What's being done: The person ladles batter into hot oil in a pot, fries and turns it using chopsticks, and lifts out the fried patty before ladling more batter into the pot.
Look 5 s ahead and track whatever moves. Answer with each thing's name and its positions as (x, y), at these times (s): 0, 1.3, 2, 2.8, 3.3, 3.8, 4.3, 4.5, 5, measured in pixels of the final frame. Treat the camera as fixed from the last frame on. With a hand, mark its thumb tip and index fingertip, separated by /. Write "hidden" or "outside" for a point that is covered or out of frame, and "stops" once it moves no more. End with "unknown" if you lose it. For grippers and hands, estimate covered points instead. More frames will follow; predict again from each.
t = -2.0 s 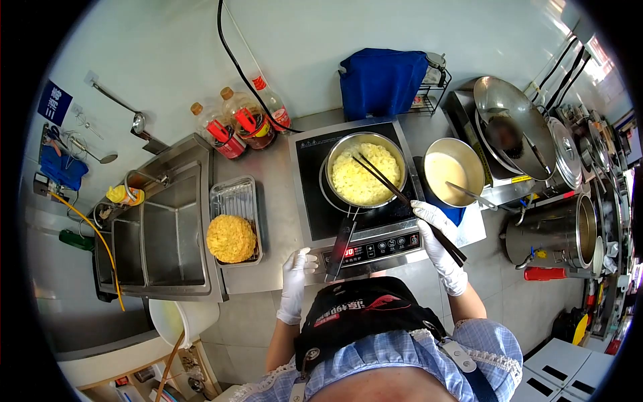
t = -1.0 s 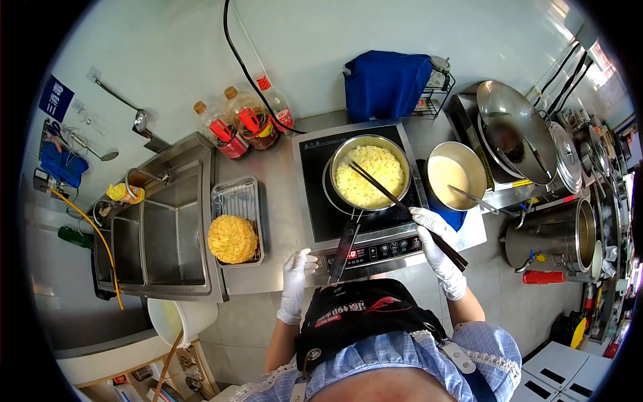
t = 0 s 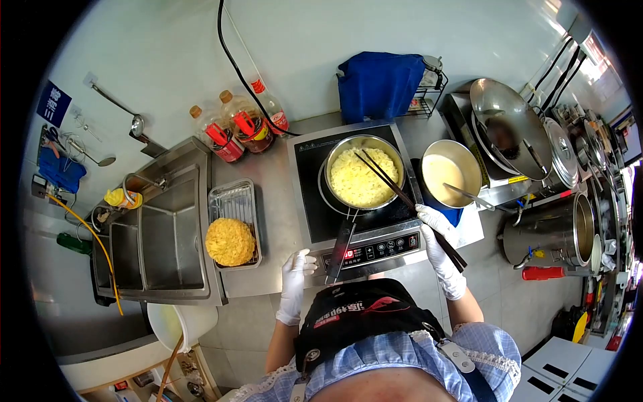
long dark chopsticks: (411, 205) (410, 207) (419, 215) (409, 206) (409, 210) (419, 207) (439, 215) (416, 220) (390, 214)
left hand: (301, 256)/(307, 251) (301, 258)/(307, 254) (301, 255)/(310, 251) (321, 250)/(334, 252) (340, 249)/(349, 250) (347, 249)/(352, 252) (351, 248)/(355, 255) stops
right hand: (421, 225)/(420, 214) (414, 225)/(414, 214) (421, 238)/(424, 226) (418, 226)/(418, 216) (413, 231)/(414, 221) (433, 226)/(432, 215) (453, 230)/(453, 218) (420, 237)/(419, 226) (393, 231)/(390, 222)

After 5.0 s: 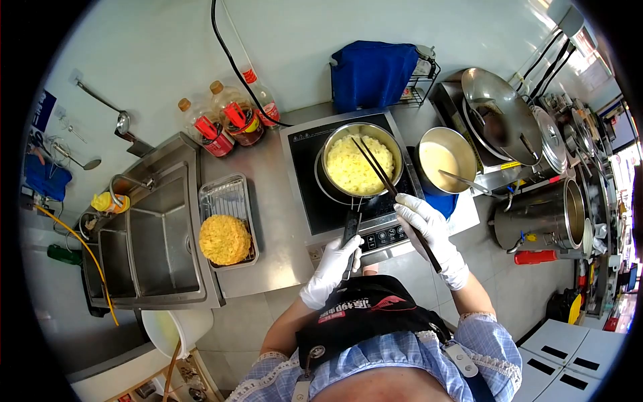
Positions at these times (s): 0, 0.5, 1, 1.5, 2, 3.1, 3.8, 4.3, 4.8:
long dark chopsticks: (399, 199) (422, 195) (424, 202) (452, 220) (435, 242) (421, 214) (468, 167) (475, 154) (468, 147)
steel frying pot with black handle: (363, 161) (361, 161) (362, 161) (361, 167) (361, 174) (361, 169) (359, 159) stops
round yellow batter patty: (361, 165) (358, 165) (362, 165) (353, 172) (344, 186) (347, 173) (358, 164) (365, 164) (367, 160)
left hand: (358, 237)/(362, 245) (358, 238)/(364, 244) (359, 238)/(363, 245) (360, 246)/(362, 251) (358, 251)/(358, 257) (360, 246)/(360, 252) (366, 236)/(367, 243) (334, 240)/(343, 240) (314, 257)/(321, 253)
right hand: (402, 216)/(400, 207) (429, 211)/(427, 201) (432, 220)/(432, 209) (467, 241)/(467, 225) (435, 265)/(441, 248) (421, 212)/(421, 200) (491, 152)/(479, 151) (509, 148)/(494, 145) (482, 137)/(472, 136)

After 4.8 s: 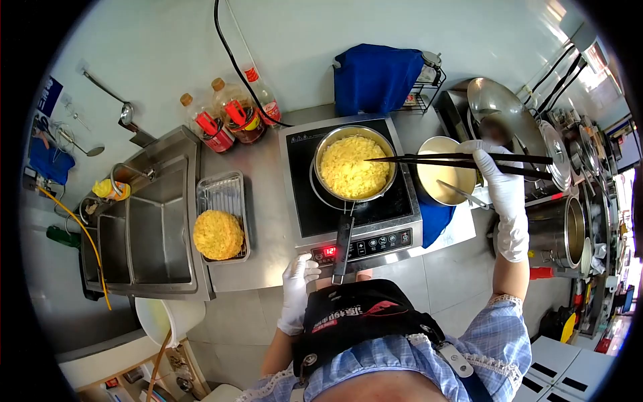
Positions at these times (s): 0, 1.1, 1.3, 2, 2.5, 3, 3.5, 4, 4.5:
long dark chopsticks: (461, 161) (447, 167) (457, 170) (417, 203) (421, 222) (417, 217) (413, 231) stops
left hand: (301, 259)/(309, 256) (296, 259)/(306, 256) (295, 259)/(305, 255) (287, 255)/(298, 254) (289, 256)/(298, 254) (290, 257)/(300, 256) stops
right hand: (476, 151)/(466, 149) (459, 158)/(451, 159) (471, 164)/(463, 160) (416, 214)/(416, 200) (419, 237)/(422, 223) (416, 231)/(418, 218) (414, 247)/(417, 235) (412, 250)/(413, 240) unknown

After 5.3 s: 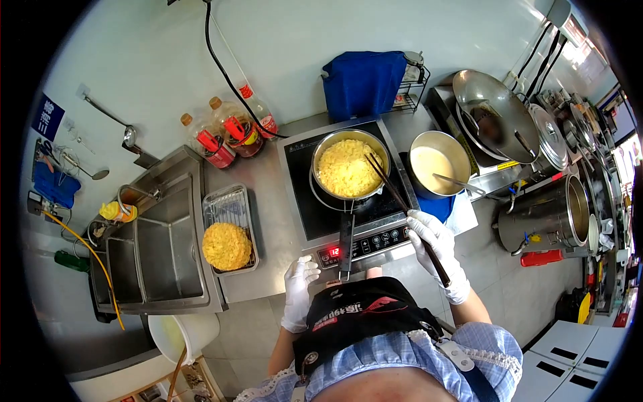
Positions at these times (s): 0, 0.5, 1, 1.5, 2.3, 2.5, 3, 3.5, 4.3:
long dark chopsticks: (409, 215) (420, 217) (422, 215) (418, 208) (417, 202) (406, 200) (392, 200) (397, 201) (388, 206)
right hand: (413, 230)/(410, 219) (415, 235)/(418, 218) (415, 233)/(419, 214) (413, 225)/(416, 210) (416, 219)/(419, 207) (409, 219)/(411, 205) (396, 217)/(395, 205) (400, 221)/(399, 210) (391, 226)/(390, 215)

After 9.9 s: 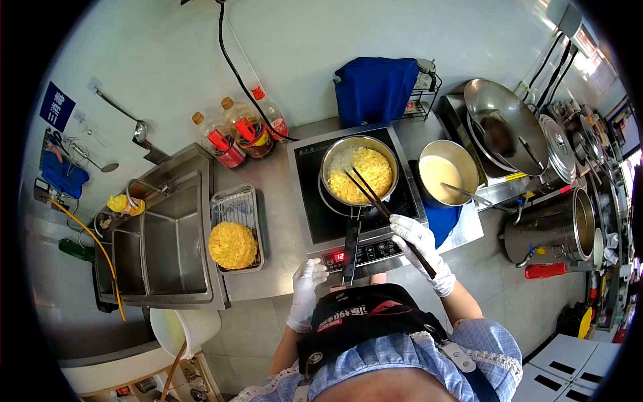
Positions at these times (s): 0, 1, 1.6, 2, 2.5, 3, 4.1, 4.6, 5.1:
long dark chopsticks: (391, 219) (391, 219) (393, 219) (399, 220) (397, 215) (397, 218) (401, 228) stops
right hand: (394, 237)/(394, 226) (394, 236)/(394, 225) (394, 236)/(394, 224) (403, 243)/(405, 231) (399, 236)/(399, 225) (398, 236)/(397, 225) (406, 251)/(408, 241) unknown

